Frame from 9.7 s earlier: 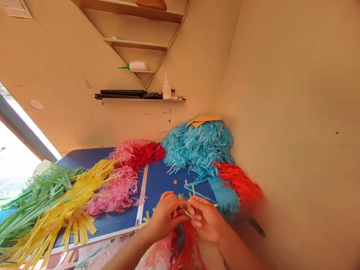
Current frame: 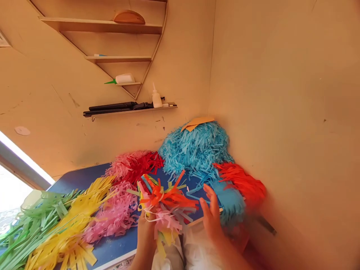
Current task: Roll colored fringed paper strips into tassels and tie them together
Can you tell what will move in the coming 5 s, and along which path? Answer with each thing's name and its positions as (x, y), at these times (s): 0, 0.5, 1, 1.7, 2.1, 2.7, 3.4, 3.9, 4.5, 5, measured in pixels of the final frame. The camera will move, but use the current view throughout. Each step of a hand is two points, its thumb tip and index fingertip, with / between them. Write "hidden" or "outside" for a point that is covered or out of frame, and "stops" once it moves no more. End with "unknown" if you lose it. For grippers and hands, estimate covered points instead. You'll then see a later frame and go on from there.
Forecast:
multicolored fringed paper tassel: (163, 208) (183, 208) (178, 207) (183, 209) (181, 204) (179, 197) stops
white string: (155, 218) (180, 200) (175, 195) hidden hidden (176, 189) stops
flat white cardboard package: hidden hidden hidden hidden outside outside outside (262, 237) (245, 237) (179, 235)
left hand: (160, 203)/(160, 203) (178, 210)/(177, 197) (162, 204)/(162, 209) (184, 198)/(187, 186) unknown
right hand: (197, 195)/(199, 185) (179, 213)/(181, 191) (179, 206)/(176, 191) (202, 207)/(203, 192) outside outside outside outside (256, 232)/(252, 236) (189, 246)/(183, 242)

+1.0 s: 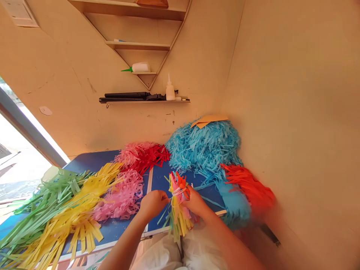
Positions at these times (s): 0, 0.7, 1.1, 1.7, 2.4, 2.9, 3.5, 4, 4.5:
multicolored fringed paper tassel: (180, 204) (185, 206) (185, 202) (184, 195) stops
flat white cardboard package: hidden hidden outside outside outside (271, 250) (262, 251) (187, 235) (187, 240)
left hand: (167, 199)/(166, 203) (189, 197)/(192, 185) unknown
right hand: (183, 203)/(181, 188) (207, 208)/(209, 194) outside outside outside outside (273, 248)/(266, 250) (197, 248)/(191, 243) (195, 237)/(187, 229)

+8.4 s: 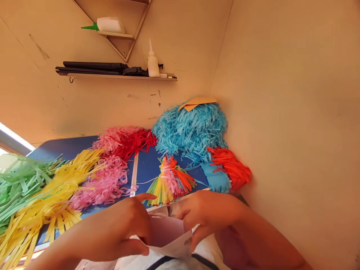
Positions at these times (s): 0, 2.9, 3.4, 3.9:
flat white cardboard package: (168, 236) (158, 254) (154, 268) (146, 268)
right hand: (187, 255)/(194, 238) (186, 265)/(170, 238) outside/(161, 246) (166, 269)/(167, 258)

